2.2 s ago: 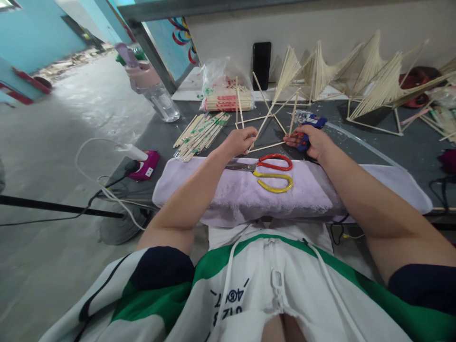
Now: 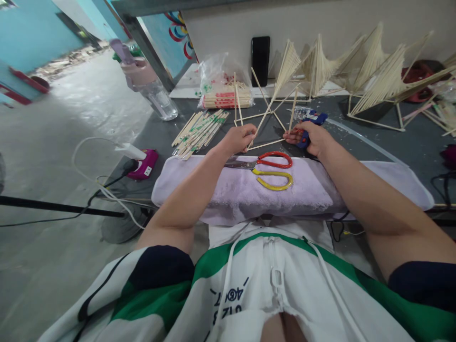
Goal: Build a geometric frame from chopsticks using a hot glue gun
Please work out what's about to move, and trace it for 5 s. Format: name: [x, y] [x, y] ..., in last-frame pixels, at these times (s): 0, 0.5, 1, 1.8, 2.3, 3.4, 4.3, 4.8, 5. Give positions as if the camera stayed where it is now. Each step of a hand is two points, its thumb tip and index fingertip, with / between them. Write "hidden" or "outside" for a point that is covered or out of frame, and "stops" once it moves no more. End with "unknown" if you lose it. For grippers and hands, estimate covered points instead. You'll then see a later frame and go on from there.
right hand: [295, 128]/[296, 128] [295, 128]/[295, 128] [295, 128]/[295, 128] [295, 128]/[295, 128] [296, 129]/[294, 129] [295, 128]/[296, 128] [294, 128]/[296, 128] [296, 128]/[296, 127] [305, 125]/[304, 125]

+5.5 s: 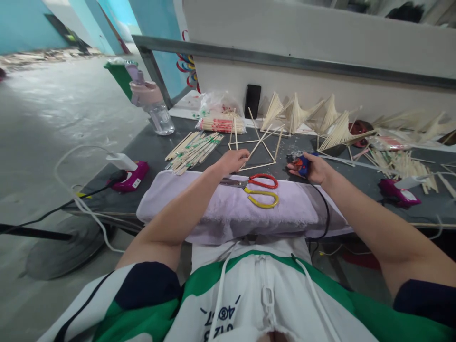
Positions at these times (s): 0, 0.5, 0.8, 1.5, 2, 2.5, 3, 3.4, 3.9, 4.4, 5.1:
blue hot glue gun: [301, 163] [304, 166] [302, 167] [302, 167] [300, 157] [302, 164] [308, 163] [311, 160] [256, 170] [250, 170] [251, 169]
left hand: [247, 160]/[249, 162] [246, 160]/[249, 162] [245, 162]/[247, 163] [246, 162]/[245, 165] [246, 162]/[246, 165] [245, 163]/[244, 166] [245, 163]/[249, 162] [240, 154]/[245, 152] [231, 146]/[236, 145] [228, 145]/[234, 143] [242, 153]/[245, 154]
right hand: [303, 154]/[298, 157] [312, 162]/[312, 165] [285, 162]/[283, 158] [273, 160]/[271, 160] [300, 158]/[302, 159] [300, 168]/[307, 173] [312, 165]/[315, 167] [308, 163]/[311, 157] [260, 177]/[262, 174] [253, 175]/[260, 176] [254, 174]/[261, 175]

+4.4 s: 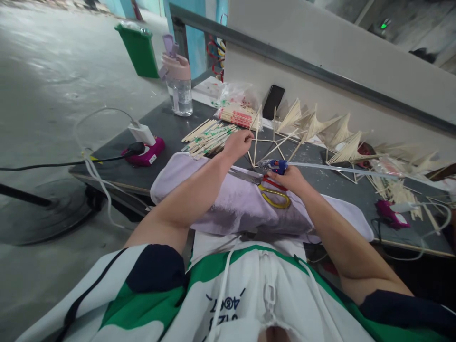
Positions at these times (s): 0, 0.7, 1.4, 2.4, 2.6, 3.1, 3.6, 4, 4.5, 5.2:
blue hot glue gun: [276, 167] [276, 167] [278, 166] [338, 157] [337, 164] [325, 165] [313, 153] [315, 148] [315, 147] [322, 147]
left hand: [248, 140]/[253, 139] [260, 150]/[261, 152] [258, 149]/[259, 151] [245, 138]/[247, 131] [243, 138]/[246, 132] [246, 150]/[250, 151] [250, 157]/[251, 159] [249, 159]/[250, 158] [253, 165]/[249, 163] [255, 166]/[250, 164]
right hand: [268, 174]/[273, 176] [268, 173]/[273, 175] [269, 172]/[273, 173] [325, 154]/[322, 161] [331, 159]/[330, 163] [321, 157]/[322, 159] [299, 157]/[300, 156] [299, 159]/[299, 157] [299, 158]/[299, 156] [298, 155]/[297, 155]

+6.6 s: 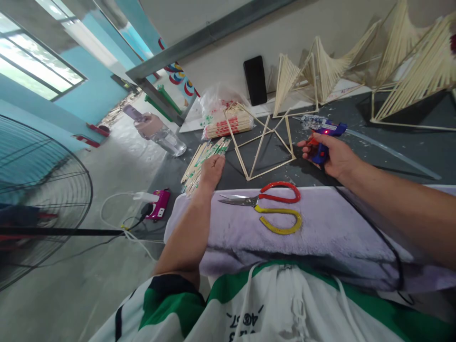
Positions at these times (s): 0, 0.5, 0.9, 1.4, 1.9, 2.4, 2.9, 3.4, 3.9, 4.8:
blue hot glue gun: [325, 138] [316, 139] [316, 143] [319, 148] [321, 149] [317, 154] [332, 150] stops
left hand: [226, 156]/[222, 168] [244, 161]/[246, 164] [246, 157]/[247, 161] [236, 154]/[239, 153] [229, 153]/[232, 152] [230, 143]/[233, 144] [248, 126]/[254, 126] [209, 131]/[212, 126] [260, 132]/[265, 121] [278, 128]/[286, 125]
right hand: [313, 136]/[311, 138] [305, 138]/[304, 140] [307, 139]/[306, 141] [315, 139]/[311, 143] [325, 137]/[315, 145] [324, 135]/[325, 136] [299, 119]/[294, 115] [302, 124]/[292, 119] [285, 124]/[281, 122] [282, 127]/[277, 126]

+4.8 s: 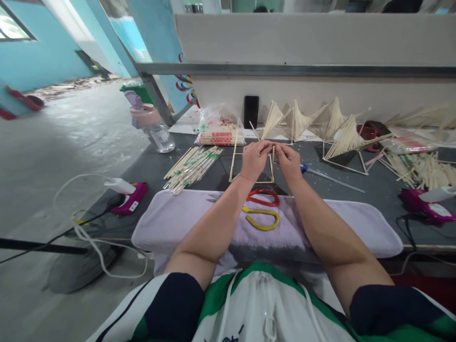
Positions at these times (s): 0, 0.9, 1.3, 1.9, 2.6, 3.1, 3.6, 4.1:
right hand: [275, 146]/[269, 146] [272, 150]/[269, 145] [270, 151]/[268, 142] [269, 152]/[268, 142] [270, 152]/[265, 140] [268, 149]/[264, 140] [269, 151]/[265, 138] [269, 153]/[265, 139]

